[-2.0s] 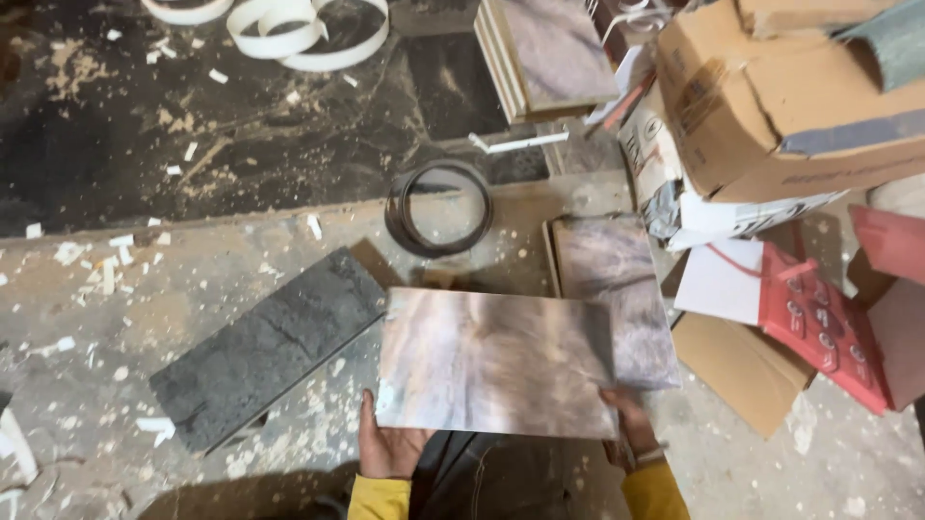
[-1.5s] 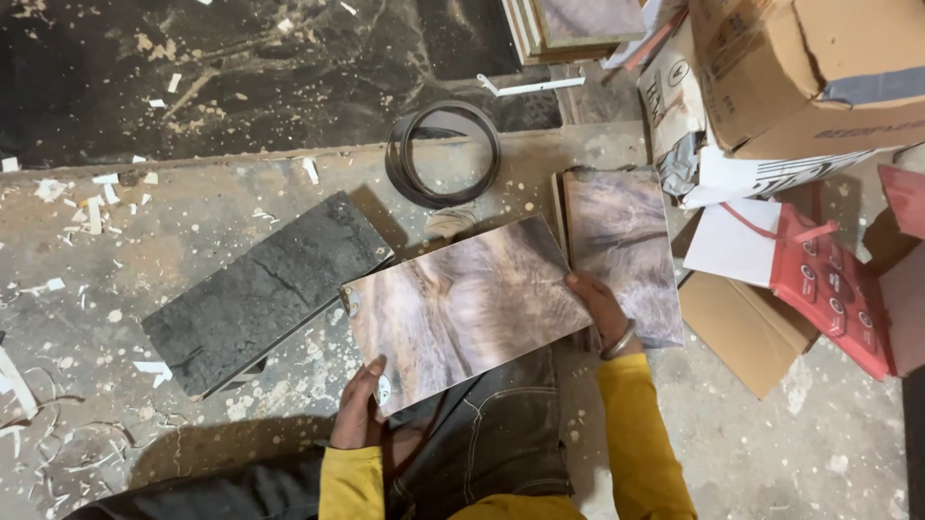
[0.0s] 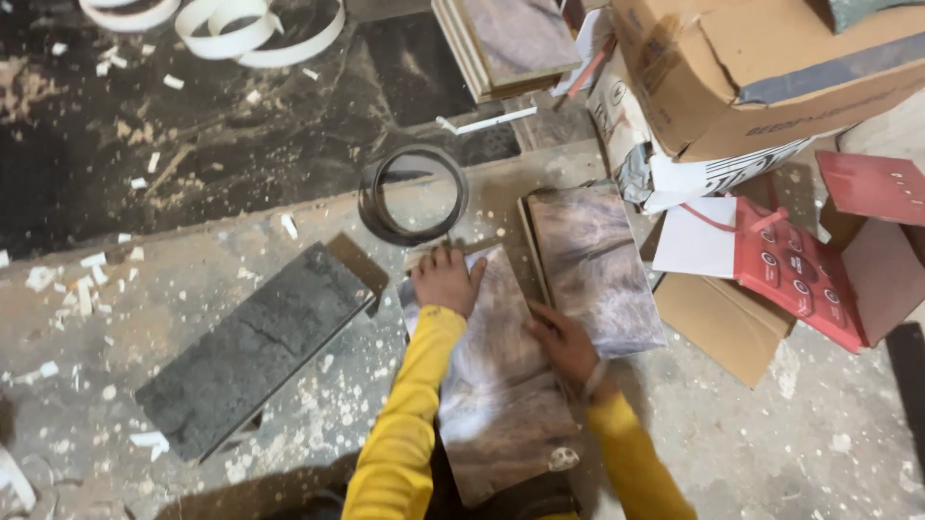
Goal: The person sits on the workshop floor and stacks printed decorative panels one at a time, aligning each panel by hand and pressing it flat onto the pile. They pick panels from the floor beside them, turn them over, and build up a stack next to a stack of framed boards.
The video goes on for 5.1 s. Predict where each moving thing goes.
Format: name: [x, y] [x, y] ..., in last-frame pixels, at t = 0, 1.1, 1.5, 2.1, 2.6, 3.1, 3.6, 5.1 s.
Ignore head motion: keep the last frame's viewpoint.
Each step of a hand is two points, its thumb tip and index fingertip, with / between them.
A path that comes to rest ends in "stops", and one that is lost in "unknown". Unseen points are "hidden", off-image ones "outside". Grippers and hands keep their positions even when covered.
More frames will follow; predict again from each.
marble-print panel with hinges: [488, 376] [484, 376] [479, 368] [483, 366] [482, 362] [477, 356] [482, 373] [440, 349]
left hand: [483, 262]/[455, 249] [508, 304]/[493, 295] [475, 252]/[456, 254] [469, 247]/[461, 251] [460, 244]/[454, 249] [465, 245]/[458, 252] [467, 256]/[460, 257] [458, 281]/[447, 280]
right hand: [532, 327]/[531, 308] [584, 336]/[566, 337] [549, 406]/[549, 392] [563, 397]/[568, 383] [486, 234]/[499, 242] [515, 307]/[512, 292] [539, 357]/[529, 333] [558, 397]/[559, 393]

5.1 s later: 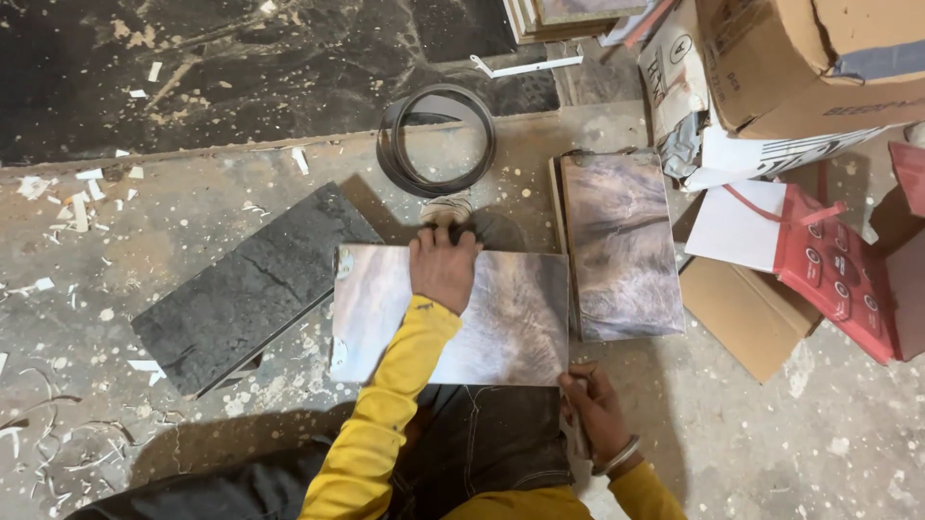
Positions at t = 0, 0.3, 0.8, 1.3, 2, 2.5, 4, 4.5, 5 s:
marble-print panel with hinges: [449, 316] [449, 303] [442, 293] [440, 296] [441, 294] [442, 300] [442, 302] [439, 308] [437, 316]
plastic-wrapped hand scraper: [574, 426] [574, 346] hidden hidden hidden hidden hidden hidden hidden
left hand: [477, 247]/[464, 245] [512, 241]/[481, 235] [500, 223]/[474, 229] [506, 226]/[481, 233] [502, 221]/[477, 226] [502, 227]/[476, 235] [494, 231]/[474, 232] [475, 260]/[455, 241] [473, 310]/[455, 277]
right hand: [565, 378]/[567, 374] [573, 342]/[576, 338] [536, 190]/[554, 199] [551, 285]/[563, 274] [552, 271]/[553, 278] [550, 343]/[564, 336] [534, 220]/[551, 219] [540, 331]/[562, 311] [519, 205]/[534, 196]

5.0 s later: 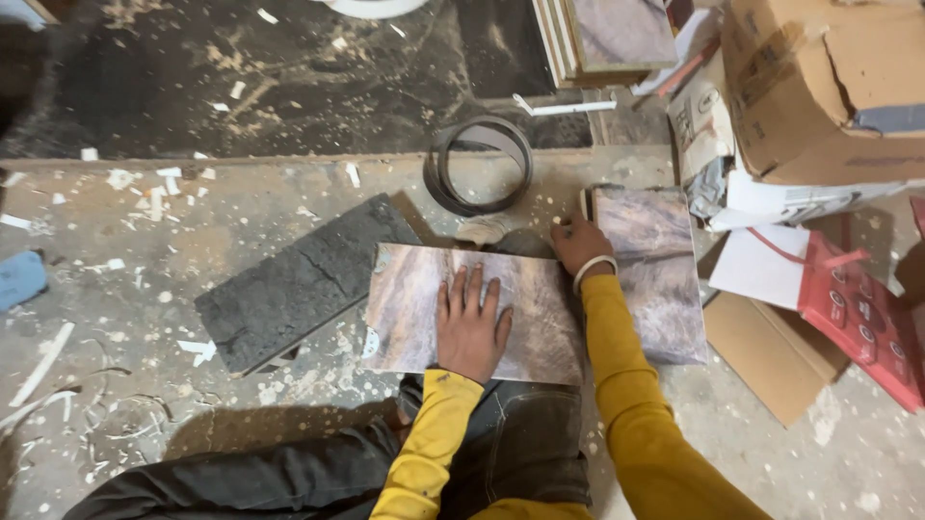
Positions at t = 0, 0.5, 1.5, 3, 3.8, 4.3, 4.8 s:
right hand: [555, 222]/[568, 216] [569, 348]/[580, 348] [569, 265]/[577, 266] [564, 332]/[580, 332] [566, 335]/[582, 319] [554, 241]/[567, 233] [562, 288]/[574, 294]

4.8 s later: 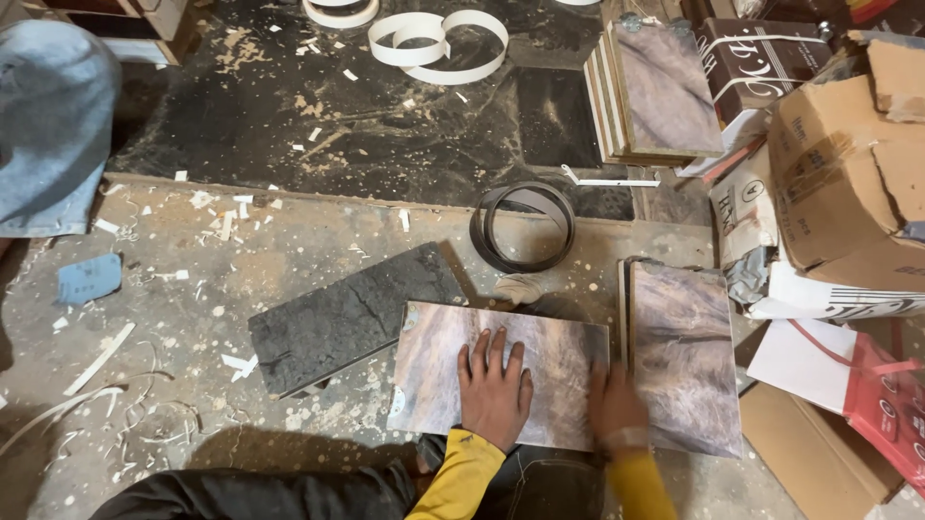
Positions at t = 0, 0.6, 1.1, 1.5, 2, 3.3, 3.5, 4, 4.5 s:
marble-print panel with hinges: [500, 376] [502, 377] [501, 384] [499, 384] [512, 373] [536, 417] [541, 415] [542, 423] [543, 423]
plastic-wrapped hand scraper: hidden hidden hidden [615, 454] [618, 434] [607, 451] [612, 407] hidden hidden
left hand: [527, 375]/[516, 344] [525, 377]/[516, 344] [528, 383]/[516, 351] [534, 379]/[519, 346] [532, 320]/[487, 323] [532, 388]/[508, 340] [571, 309]/[550, 271] [565, 311]/[550, 303] [568, 312]/[551, 303]
right hand: [597, 366]/[608, 372] [594, 411]/[615, 398] [586, 287]/[593, 286] [602, 463]/[615, 442] [636, 377]/[629, 379] [584, 467]/[609, 441] [588, 445]/[614, 424] [582, 325]/[601, 306] [580, 357]/[606, 330]

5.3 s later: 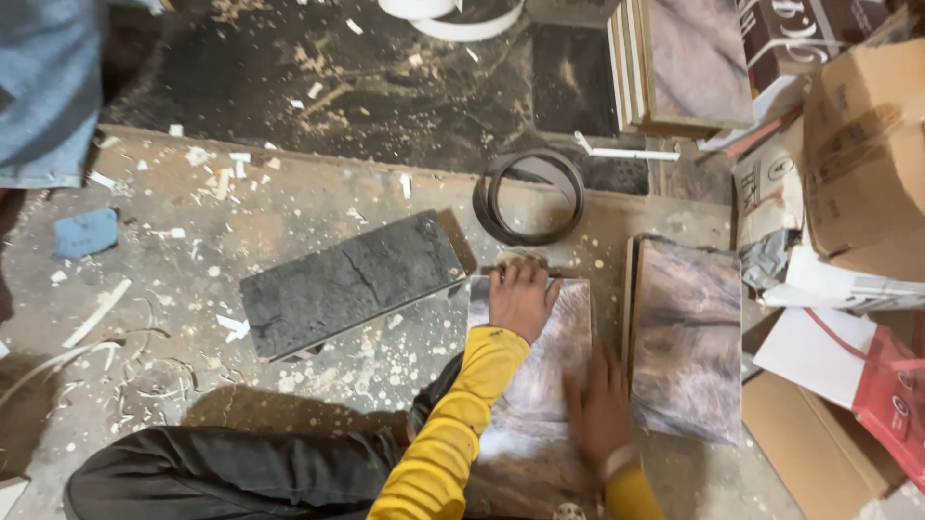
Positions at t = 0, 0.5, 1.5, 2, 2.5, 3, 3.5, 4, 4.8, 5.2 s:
marble-print panel with hinges: [532, 400] [534, 399] [520, 405] [519, 402] [516, 405] [516, 405] [507, 405] [541, 413] [568, 452] [671, 394]
plastic-wrapped hand scraper: hidden hidden [601, 416] hidden hidden hidden [603, 500] outside outside outside
left hand: [559, 284]/[542, 270] [556, 283]/[538, 265] [553, 287]/[537, 275] [549, 289]/[536, 274] [549, 287]/[536, 273] [548, 288]/[533, 278] [500, 340]/[477, 307] [528, 394]/[522, 374] [659, 419]/[638, 392] [688, 412]/[700, 389]
right hand: [571, 378]/[598, 346] [576, 373]/[596, 348] [572, 449]/[594, 422] [567, 288]/[588, 266] [561, 360]/[590, 350] [577, 398]/[598, 371] [585, 495]/[581, 466] [632, 504]/[601, 486] outside/[666, 497] [702, 492]/[684, 472]

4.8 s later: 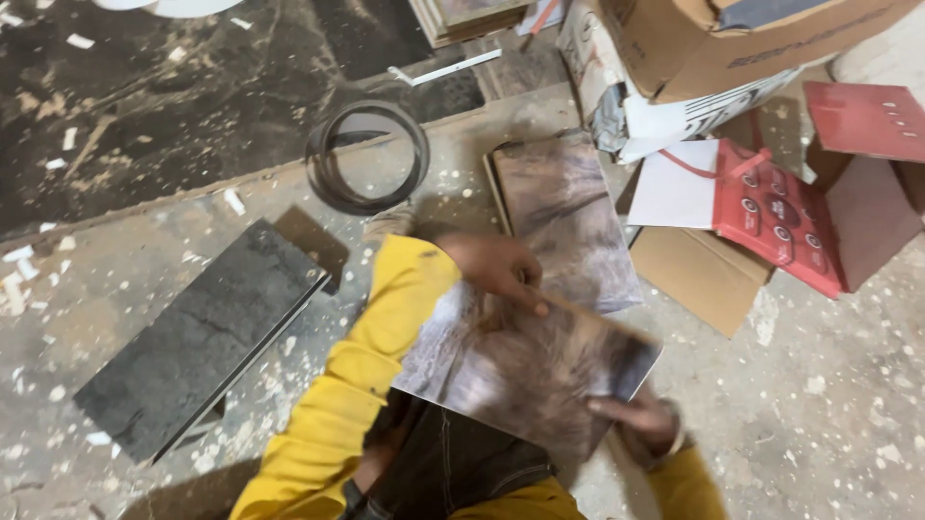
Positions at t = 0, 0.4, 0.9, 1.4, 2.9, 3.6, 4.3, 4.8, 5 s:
marble-print panel with hinges: [523, 361] [587, 268] [589, 237] [581, 234] [579, 220] stops
marble-print panel with hinges: [477, 7] [477, 7] [477, 7] [477, 7] outside [438, 303] [448, 346] [434, 350] [445, 346]
plastic-wrapped hand scraper: [630, 448] [603, 407] [599, 339] [618, 338] [452, 89] [499, 234] [562, 427] [544, 474] [567, 394]
left hand: [541, 313]/[523, 294] [570, 291]/[571, 266] [554, 296]/[551, 269] [554, 299]/[550, 270] unknown
right hand: [602, 401]/[594, 366] [615, 348]/[599, 338] [607, 289]/[598, 289] [611, 280]/[598, 299] [450, 17]/[443, 31] [477, 344]/[473, 336] [555, 384]/[526, 378] [533, 427]/[499, 427] [590, 348]/[545, 347]

